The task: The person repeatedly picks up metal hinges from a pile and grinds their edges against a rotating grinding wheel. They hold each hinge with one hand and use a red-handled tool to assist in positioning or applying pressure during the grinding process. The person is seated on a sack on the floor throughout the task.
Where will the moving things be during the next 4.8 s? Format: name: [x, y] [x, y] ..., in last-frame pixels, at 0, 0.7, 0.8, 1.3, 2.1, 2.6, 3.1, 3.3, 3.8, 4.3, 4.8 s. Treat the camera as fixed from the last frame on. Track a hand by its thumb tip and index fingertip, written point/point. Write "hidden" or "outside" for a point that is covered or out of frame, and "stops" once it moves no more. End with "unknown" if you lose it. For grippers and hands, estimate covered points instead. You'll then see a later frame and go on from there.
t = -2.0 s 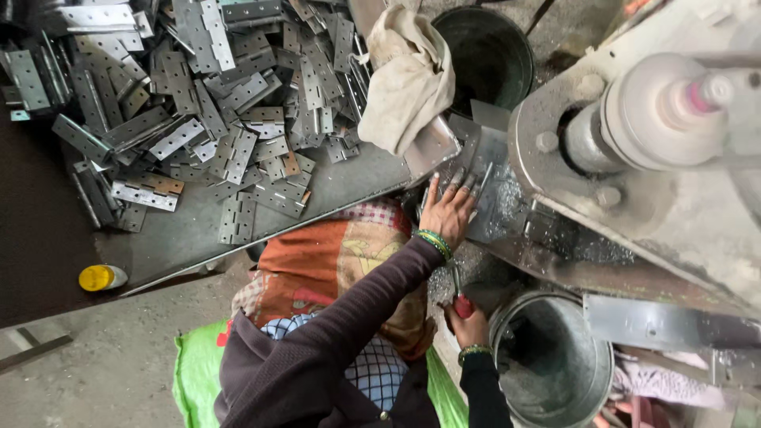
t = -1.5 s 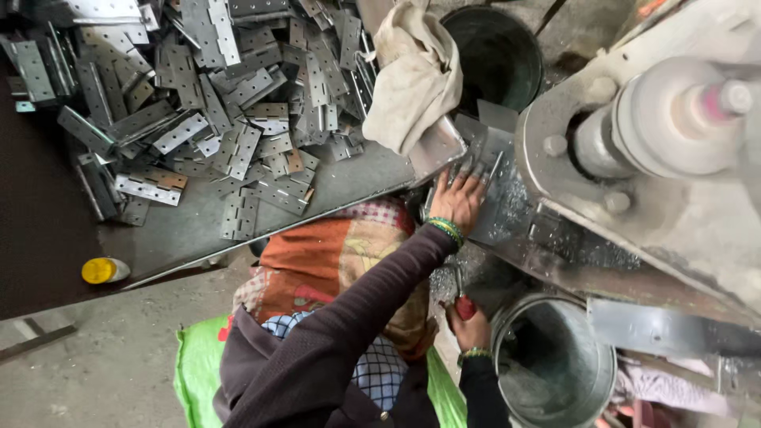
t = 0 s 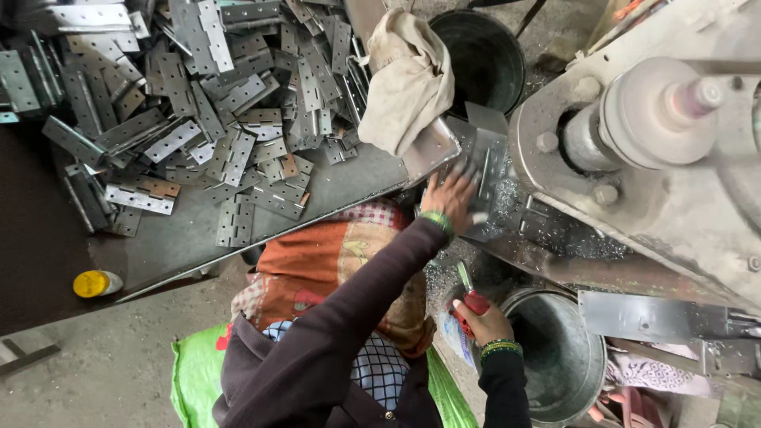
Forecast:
red-handled machine lever: [474, 303] [469, 297] [469, 297] [478, 294] [464, 305] [473, 303] [475, 302] [458, 307] [470, 307] [475, 304] [467, 305]
steel hinge: [485, 169] [475, 183] [482, 195] [467, 200] [471, 200] [469, 199] [474, 192] [475, 185] [480, 176] [482, 164] [481, 157]
left hand: [483, 218]/[476, 177] [485, 207]/[480, 191] [487, 226]/[482, 202] [463, 219]/[465, 193] [462, 228]/[469, 195] [458, 230]/[461, 202] [465, 216]/[467, 195] [465, 213]/[469, 190] [464, 202]/[472, 178] stops

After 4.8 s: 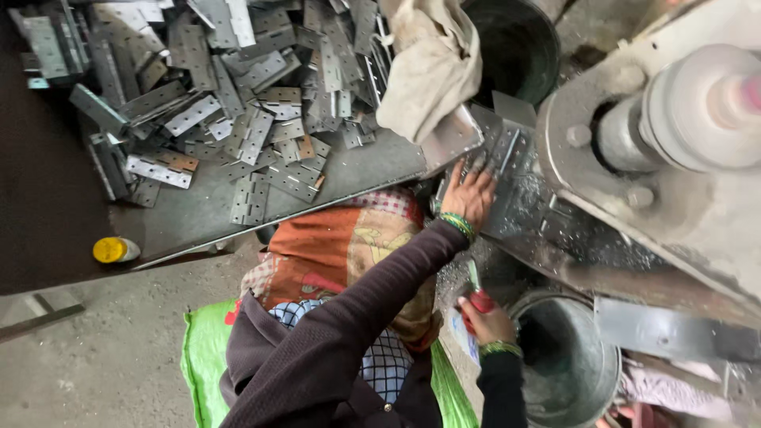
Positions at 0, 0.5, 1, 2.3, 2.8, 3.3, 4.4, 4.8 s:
steel hinge: [250, 134] [250, 134] [250, 134] [386, 175] [492, 203] [491, 193] [491, 190] [496, 189]
left hand: [488, 196]/[493, 175] [490, 203]/[497, 182] [494, 209]/[497, 182] [382, 184]/[378, 168] [491, 229]/[483, 196] [482, 225]/[488, 189] [475, 218]/[486, 192] [477, 216]/[488, 187]

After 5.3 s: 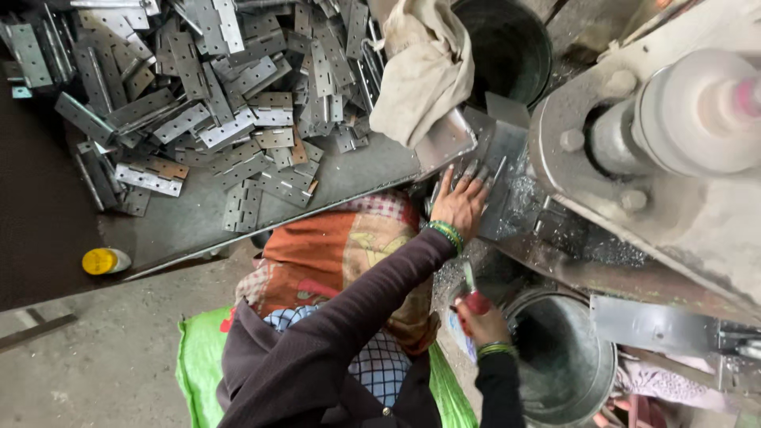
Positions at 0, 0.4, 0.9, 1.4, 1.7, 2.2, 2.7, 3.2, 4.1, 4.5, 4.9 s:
steel hinge: [492, 178] [496, 169] [501, 155] [500, 157] [502, 155] [497, 168] [496, 166] [477, 213] [479, 197] [483, 192] [492, 179]
left hand: [477, 206]/[486, 182] [482, 195]/[490, 171] [486, 179]/[493, 159] [486, 183]/[493, 164] [482, 174]/[494, 157] [461, 233]/[481, 198] [491, 213]/[493, 156] [459, 233]/[473, 222] [479, 219]/[481, 189] [475, 212]/[476, 193] [478, 204]/[484, 180]

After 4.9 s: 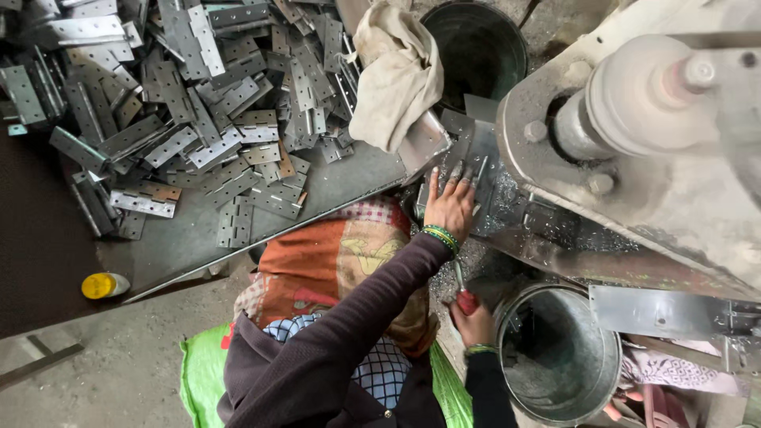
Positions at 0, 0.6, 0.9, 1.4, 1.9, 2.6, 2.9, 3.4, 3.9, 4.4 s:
red-handled machine lever: [466, 302] [471, 302] [472, 301] [470, 302] [467, 301] [466, 299] [480, 297] stops
steel hinge: [478, 178] [481, 165] [481, 163] [481, 163] [482, 165] [485, 154] [488, 139] hidden hidden hidden
left hand: [468, 204]/[471, 181] [467, 198]/[472, 176] [466, 206]/[470, 183] [467, 212]/[473, 187] [466, 216]/[472, 191] [469, 204]/[474, 178] [483, 198]/[485, 167] [333, 216]/[326, 197] [247, 196]/[202, 189] [229, 197]/[200, 187]

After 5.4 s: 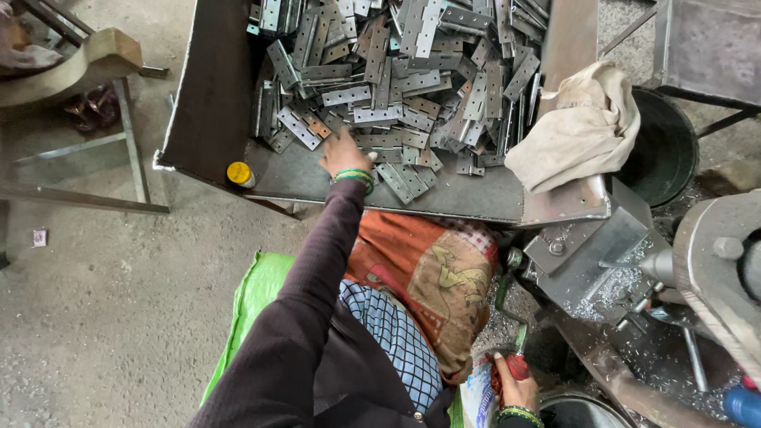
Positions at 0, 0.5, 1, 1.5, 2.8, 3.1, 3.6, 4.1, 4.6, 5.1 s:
red-handled machine lever: [517, 366] [517, 367] [517, 368] [515, 366] [529, 373] [505, 369] [509, 372] [526, 376] [542, 375] [535, 371]
steel hinge: [377, 144] [378, 148] [384, 170] [381, 161] [579, 288] [578, 284] [579, 285] [586, 279] [584, 281] [575, 285]
left hand: [376, 158]/[346, 131] [383, 156]/[347, 123] [367, 181]/[355, 170] [373, 169]/[363, 155] [549, 306]/[565, 280] [552, 310]/[562, 281] [551, 296]/[571, 273] [556, 295]/[582, 265] [553, 294]/[569, 278] [540, 308]/[566, 275]
right hand: [498, 354]/[504, 367] [498, 356]/[505, 366] [498, 356]/[505, 369] [497, 356]/[502, 363] [509, 367]/[522, 378] [491, 360]/[502, 370] [495, 363]/[511, 374] [506, 367]/[525, 382] [521, 369]/[541, 383] [515, 362]/[532, 377]

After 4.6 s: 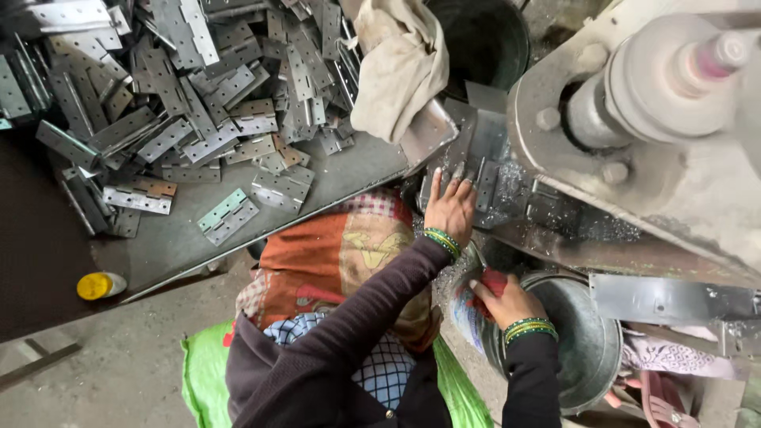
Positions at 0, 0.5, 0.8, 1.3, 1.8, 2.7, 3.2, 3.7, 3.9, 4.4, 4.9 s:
steel hinge: [482, 185] [474, 193] [470, 209] [477, 206] [423, 228] [449, 238] [444, 238] [363, 189] [343, 235] [353, 240] [345, 237]
left hand: [466, 210]/[472, 189] [463, 227]/[469, 187] [455, 248]/[456, 210] [459, 210]/[474, 203] [411, 232]/[419, 213] [442, 242]/[451, 223] [438, 241]/[445, 222] [356, 199]/[354, 176] [335, 234]/[336, 213] [346, 242]/[347, 228] [337, 243]/[337, 226]
right hand: [476, 286]/[499, 286] [467, 284]/[489, 285] [470, 276]/[500, 273] [467, 275]/[494, 275] [451, 261]/[481, 252] [450, 251]/[468, 243] [450, 254]/[469, 252] [386, 284]/[404, 246] [432, 276]/[450, 252] [408, 258]/[421, 244] [443, 280]/[449, 268]

